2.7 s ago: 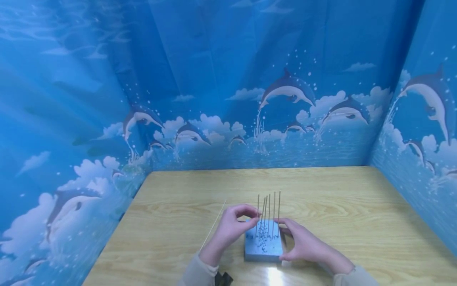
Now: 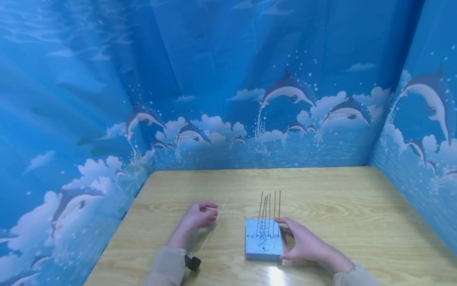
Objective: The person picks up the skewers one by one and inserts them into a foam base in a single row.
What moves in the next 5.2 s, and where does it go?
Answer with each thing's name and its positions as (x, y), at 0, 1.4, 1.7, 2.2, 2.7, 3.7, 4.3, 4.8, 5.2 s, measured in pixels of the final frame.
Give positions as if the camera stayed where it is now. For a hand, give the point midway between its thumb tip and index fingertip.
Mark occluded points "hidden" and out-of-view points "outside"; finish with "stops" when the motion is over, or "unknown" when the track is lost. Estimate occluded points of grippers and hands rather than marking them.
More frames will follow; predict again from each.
thin wooden skewer: (213, 226) (214, 225) (214, 224) (214, 222) (223, 208) (243, 204) (248, 207) (251, 211) (249, 211)
left hand: (216, 211) (217, 218) (217, 218) (218, 213) (225, 201) (243, 197) (248, 203) (252, 208) (250, 208)

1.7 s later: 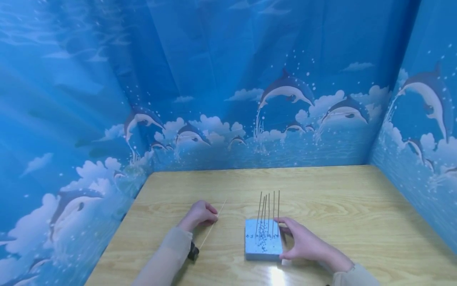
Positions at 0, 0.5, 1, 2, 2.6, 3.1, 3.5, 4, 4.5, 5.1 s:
thin wooden skewer: (213, 225) (213, 222) (222, 208) (242, 204) (247, 207) (250, 211) (248, 211) stops
left hand: (216, 218) (217, 214) (224, 201) (242, 198) (247, 203) (251, 208) (249, 208) (250, 210) stops

